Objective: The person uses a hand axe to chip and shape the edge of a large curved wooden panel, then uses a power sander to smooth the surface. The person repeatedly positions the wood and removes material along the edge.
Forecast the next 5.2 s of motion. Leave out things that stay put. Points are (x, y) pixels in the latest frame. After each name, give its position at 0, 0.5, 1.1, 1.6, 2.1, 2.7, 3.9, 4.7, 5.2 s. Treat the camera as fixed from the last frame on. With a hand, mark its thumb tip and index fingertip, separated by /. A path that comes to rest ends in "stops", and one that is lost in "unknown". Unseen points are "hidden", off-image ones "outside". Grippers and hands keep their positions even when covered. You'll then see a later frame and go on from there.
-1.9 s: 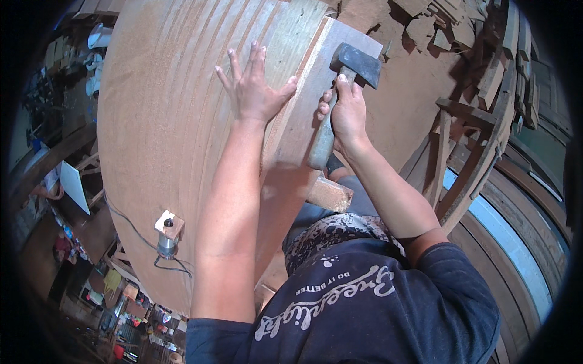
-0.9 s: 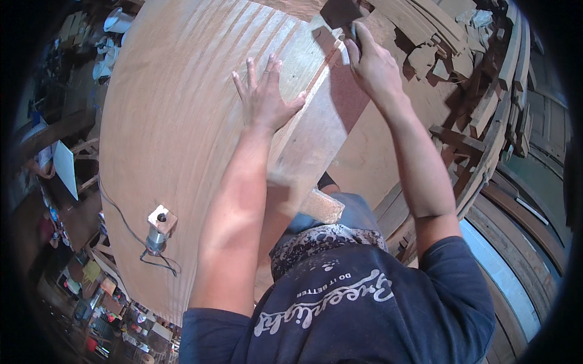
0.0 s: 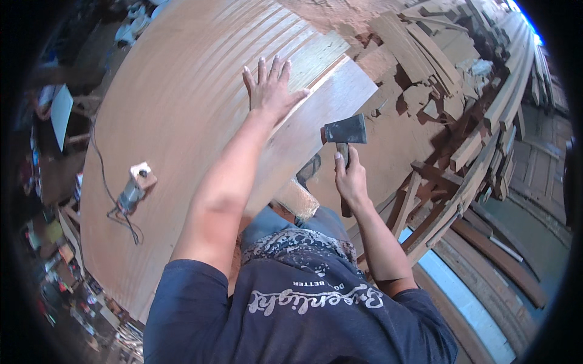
hand axe with wooden handle: (343, 153) (340, 157) (216, 246) (164, 257) (152, 262) (158, 248) (121, 240) stops
corded handheld trim router: (135, 189) (135, 189) (135, 189) (135, 189) (135, 189) (135, 189) (136, 186) (120, 229) (135, 318)
left hand: (305, 92)/(287, 60) (247, 242)/(239, 244) (184, 268)/(167, 269) (172, 269)/(156, 268) (171, 270)/(156, 269) (172, 269)/(158, 268) (203, 295)/(200, 295) (246, 302)/(255, 290) (223, 326)/(228, 317)
right hand: (339, 155)/(349, 147) (335, 157)/(344, 146) (221, 249)/(219, 231) (170, 261)/(165, 249) (158, 266)/(153, 255) (161, 253)/(162, 245) (154, 180)/(145, 171) (108, 231)/(119, 220) (127, 317)/(131, 310)

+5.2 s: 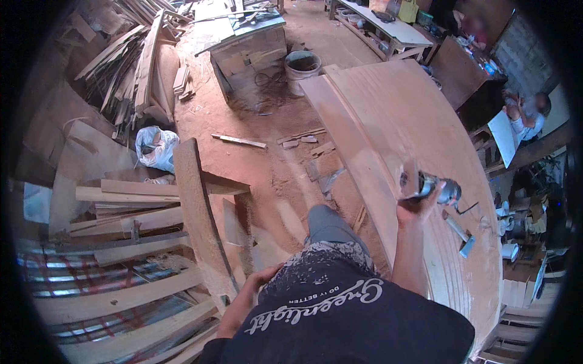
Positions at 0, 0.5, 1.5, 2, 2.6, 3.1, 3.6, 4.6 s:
corded handheld trim router: (428, 187) (360, 129) (321, 81) (315, 69) (300, 70) (313, 66) (311, 72) (213, 72)
left hand: (289, 259)/(294, 265) (288, 132)/(289, 125) (338, 74)/(342, 84) (330, 65)/(333, 73) (310, 69)/(306, 84) (371, 112)/(389, 115) (371, 107)/(389, 111) (370, 105)/(388, 110)
right hand: (444, 182)/(424, 171) (352, 132)/(355, 131) (305, 84)/(321, 94) (299, 75)/(313, 86) (301, 76)/(306, 88) (320, 68)/(317, 77) (319, 80)/(319, 81) (231, 81)/(221, 89)

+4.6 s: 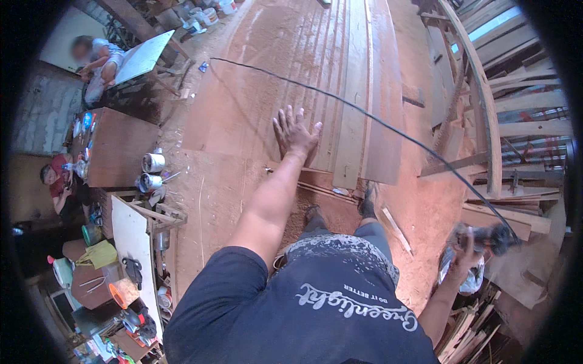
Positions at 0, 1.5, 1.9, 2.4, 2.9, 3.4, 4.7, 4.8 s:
corded handheld trim router: (481, 240) (386, 189) (389, 188) (389, 185) (391, 184) (391, 181) (390, 173) (391, 174)
left hand: (318, 124)/(297, 108) (296, 97)/(288, 99) (300, 97)/(292, 100) (300, 98)/(292, 101) stops
right hand: (460, 232)/(469, 226) (359, 193)/(377, 175) (361, 193)/(380, 174) (365, 193)/(379, 174) (365, 192)/(377, 175) (365, 188)/(377, 171) (365, 182)/(375, 167) (365, 181)/(375, 168)

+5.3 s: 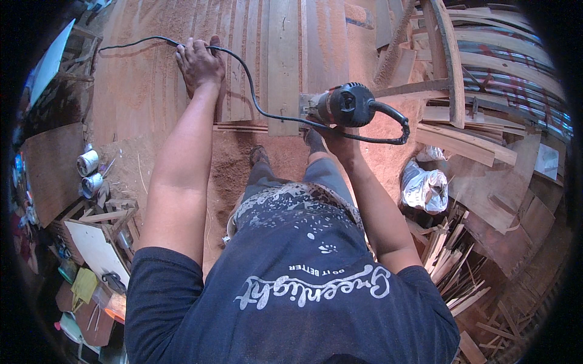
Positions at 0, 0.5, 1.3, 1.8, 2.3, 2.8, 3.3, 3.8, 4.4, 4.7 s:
corded handheld trim router: (340, 106) (340, 102) (339, 97) (339, 96) (339, 93) (340, 90) (340, 89) (339, 87) (338, 84) (338, 82)
right hand: (311, 122)/(323, 97) (310, 118)/(323, 97) (314, 111)/(321, 99) (314, 110)/(321, 98) (310, 114)/(321, 91) (313, 105)/(319, 93) (312, 104)/(319, 91) (315, 99)/(319, 91) (311, 102)/(318, 87) (315, 97)/(319, 85)

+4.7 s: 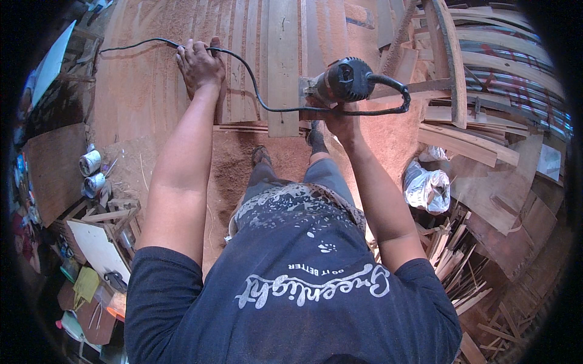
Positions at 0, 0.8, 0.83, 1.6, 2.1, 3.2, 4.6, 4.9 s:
corded handheld trim router: (339, 83) (339, 65) (338, 64) (329, 33) (330, 24) (330, 9) outside outside
left hand: (217, 40)/(203, 44) (216, 40)/(204, 45) (216, 41)/(204, 45) (218, 43)/(206, 49) (226, 36)/(221, 37) (255, 4)/(246, 4) unknown
right hand: (316, 98)/(320, 86) (322, 77)/(323, 64) (318, 77)/(322, 63) (310, 47)/(322, 32) (308, 39)/(322, 23) (310, 23)/(320, 12) (321, 6)/outside (309, 10)/outside

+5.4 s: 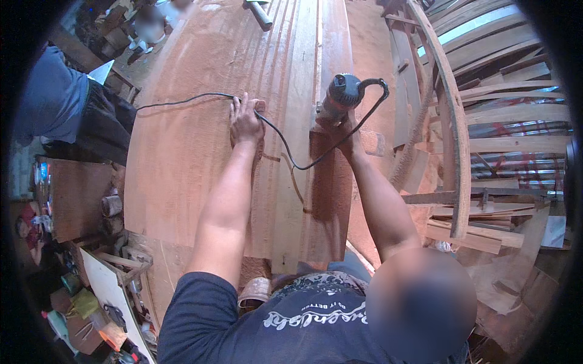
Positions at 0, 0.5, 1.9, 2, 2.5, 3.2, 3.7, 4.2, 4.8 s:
corded handheld trim router: (339, 99) (340, 82) (335, 50) (337, 48) (331, 40) (327, 31) (323, 31) (326, 39) (339, 50)
left hand: (263, 104)/(257, 101) (265, 103)/(257, 100) (264, 107)/(256, 103) (264, 107)/(256, 102) (263, 108)/(254, 104) (257, 112)/(249, 107) (256, 113)/(247, 108) (253, 112)/(246, 107) (279, 54)/(272, 52)
right hand: (322, 116)/(332, 99) (323, 95)/(334, 84) (321, 70)/(333, 56) (321, 67)/(333, 53) (321, 55)/(329, 46) (322, 44)/(329, 41) (331, 34)/(324, 45) (335, 38)/(328, 42) (325, 62)/(331, 57)

